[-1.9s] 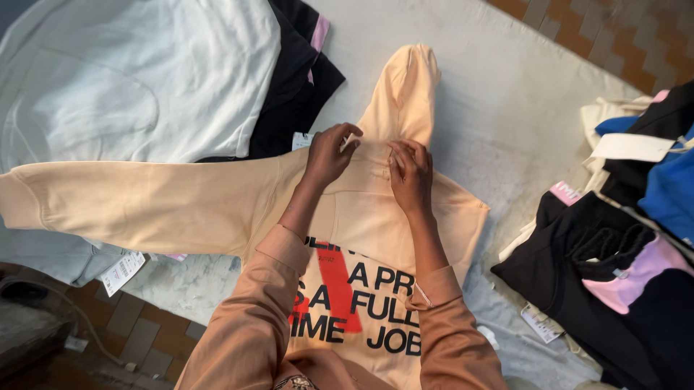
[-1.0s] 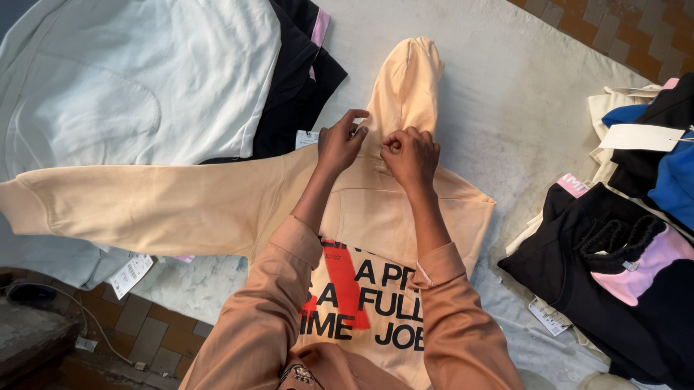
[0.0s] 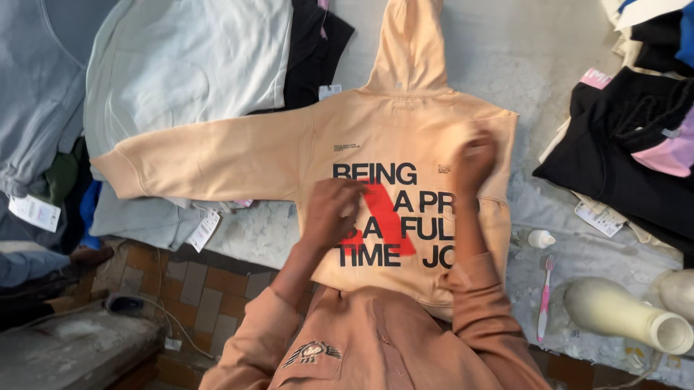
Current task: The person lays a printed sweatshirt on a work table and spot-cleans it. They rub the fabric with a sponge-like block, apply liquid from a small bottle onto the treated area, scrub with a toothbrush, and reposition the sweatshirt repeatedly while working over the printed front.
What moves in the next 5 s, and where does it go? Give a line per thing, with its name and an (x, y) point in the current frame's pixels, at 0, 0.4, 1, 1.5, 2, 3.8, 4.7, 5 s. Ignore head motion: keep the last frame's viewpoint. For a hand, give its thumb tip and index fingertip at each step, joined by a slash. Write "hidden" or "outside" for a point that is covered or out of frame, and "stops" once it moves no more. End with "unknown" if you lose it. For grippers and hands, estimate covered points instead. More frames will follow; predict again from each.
peach printed hooded sweatshirt: (401, 184) (405, 188) (405, 189) (409, 190) (404, 194) (452, 184) (434, 195) (440, 194)
left hand: (356, 203)/(362, 193) (317, 220)/(315, 208) (389, 193)/(384, 161) (418, 168)/(408, 136) (323, 293)/(316, 294) outside (337, 146)/(341, 132) (395, 151)/(405, 109)
right hand: (453, 143)/(465, 124) (551, 186)/(558, 184) (443, 239)/(445, 228) (443, 241)/(446, 231) (452, 307)/(462, 294) (611, 303)/(617, 250) (517, 287)/(525, 280) (501, 276)/(523, 273)

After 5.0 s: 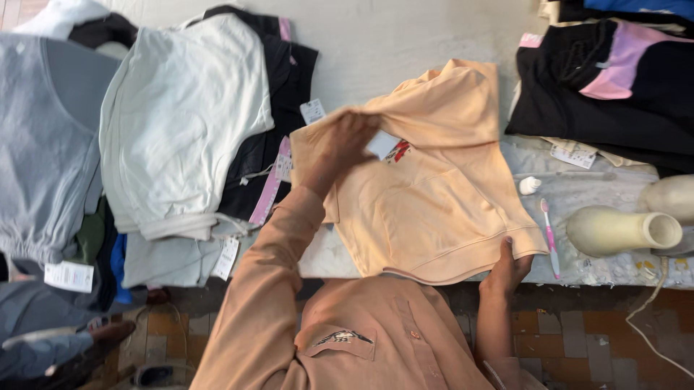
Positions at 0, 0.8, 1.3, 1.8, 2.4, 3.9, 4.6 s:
peach printed hooded sweatshirt: (428, 179) (425, 176) (432, 177) (371, 83) (424, 55) (412, 98) (408, 157)
open cream plastic bottle: (620, 231) (620, 231) (620, 231) (620, 231) (629, 230) (425, 232) hidden
left hand: (378, 151)/(376, 112) (381, 78)/(371, 39) (375, 115)/(359, 110) (334, 168)/(344, 160) (439, 11)/(442, 2) (398, 168)/(396, 131) (394, 251)/(392, 236)
right hand: (506, 238)/(524, 230) (502, 241)/(518, 234) (549, 189)/(557, 176) unknown

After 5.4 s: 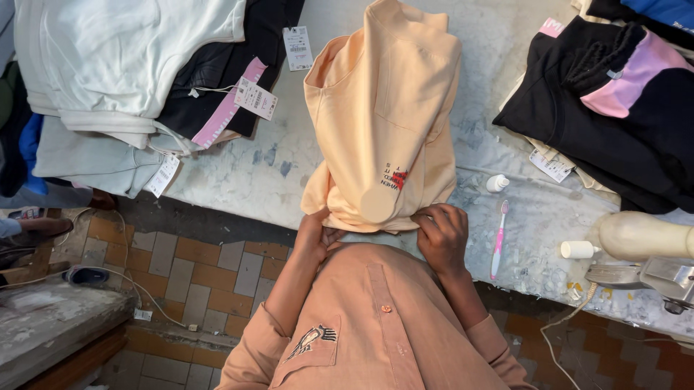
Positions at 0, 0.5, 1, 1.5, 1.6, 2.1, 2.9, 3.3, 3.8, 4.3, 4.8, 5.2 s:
peach printed hooded sweatshirt: (385, 119) (386, 125) (379, 127) (376, 127) (375, 125) (371, 128) (376, 124) (375, 139) stops
left hand: (330, 208)/(340, 209) (324, 190)/(341, 186) (313, 183)/(333, 170) (322, 184)/(334, 178) (319, 183)/(334, 179) (324, 198)/(323, 198) (338, 220)/(346, 211) (337, 228)/(339, 224) (364, 174)/(357, 184) (349, 178)/(346, 174) (387, 247)/(376, 176) (370, 244)/(357, 173)
right hand: (424, 222)/(416, 218) (421, 224)/(415, 216) (416, 223)/(416, 222) (408, 223)/(407, 203) (410, 220)/(408, 201) (406, 233)/(400, 229) (381, 244)/(375, 237) (388, 244)/(393, 243) (411, 205)/(410, 203) (412, 198)/(412, 195) (421, 200)/(421, 198) (419, 195)/(420, 192)

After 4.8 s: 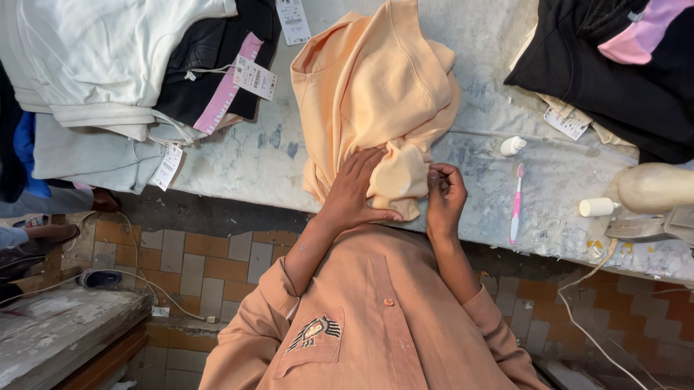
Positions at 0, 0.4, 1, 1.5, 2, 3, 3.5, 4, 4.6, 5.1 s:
left hand: (400, 221)/(383, 149) (381, 221)/(362, 149) (383, 205)/(362, 147) (350, 192)/(347, 185) (353, 190)/(348, 185) (377, 204)/(361, 191) (367, 211)/(358, 211) (372, 212)/(361, 212) (368, 162)/(359, 166) (326, 142)/(337, 146)
right hand: (430, 171)/(430, 169) (429, 165)/(430, 162) (432, 149)/(431, 148) (427, 180)/(431, 168) (449, 173)/(452, 167) (424, 187)/(435, 169) (424, 204)/(428, 195) (431, 193)/(436, 187) (426, 159)/(414, 164) (417, 172)/(414, 171)

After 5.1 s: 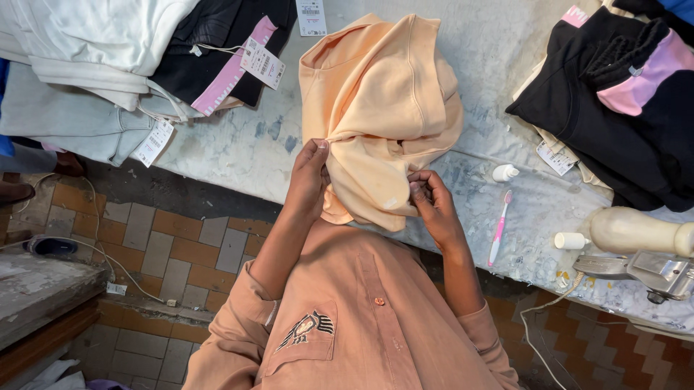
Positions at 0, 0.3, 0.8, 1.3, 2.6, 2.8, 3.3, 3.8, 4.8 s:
left hand: (326, 142)/(337, 147) (347, 150)/(361, 158) (347, 129)/(353, 120) (347, 125)/(345, 129) (372, 149)/(363, 144) (368, 149)/(362, 146) (367, 152)/(360, 149) (387, 219)/(389, 178) (377, 212)/(372, 207)
right hand: (412, 185)/(408, 183) (413, 191)/(412, 179) (391, 129)/(384, 138) (422, 103)/(417, 109) (383, 122)/(398, 96) (393, 125)/(410, 99) (402, 208)/(406, 204) (395, 216)/(395, 207) (382, 213)/(392, 206)

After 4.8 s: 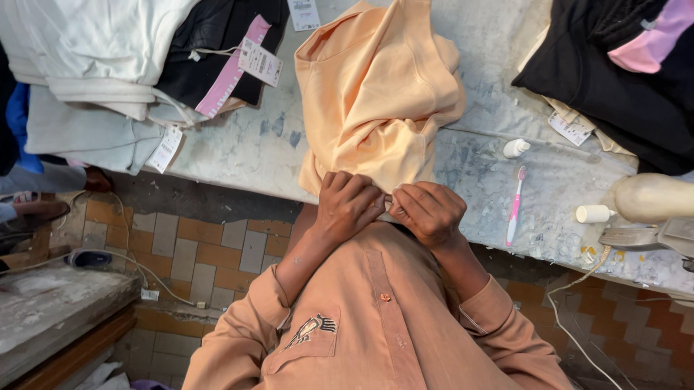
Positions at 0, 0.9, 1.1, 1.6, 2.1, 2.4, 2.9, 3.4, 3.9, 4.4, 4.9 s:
peach printed hooded sweatshirt: (377, 103) (377, 107) (377, 105) (384, 102) (380, 96) (380, 93) (376, 98) (381, 90) (390, 78) (392, 72) (385, 66)
spray gun with cream tank: (654, 211) (654, 211) (654, 211) (654, 211) (654, 211) (654, 211) (654, 211) (654, 211) (654, 211) outside (660, 273)
left hand: (384, 198)/(379, 194) (387, 200)/(381, 199) (393, 209)/(378, 204) (409, 198)/(408, 159) (403, 198)/(391, 152) (400, 202)/(380, 147) (409, 201)/(389, 147) (409, 185)/(407, 148) (411, 142)/(413, 106) (403, 142)/(405, 106) (408, 138)/(406, 102)
right hand: (389, 199)/(397, 190) (447, 172)/(454, 175) (530, 173)/(531, 173) (471, 232)/(468, 216) (373, 210)/(402, 158) (375, 216)/(405, 170) (387, 218)/(394, 198) (392, 207)/(407, 186) (558, 251)/(578, 254) (653, 203)/(667, 201) (621, 279)/(633, 272)

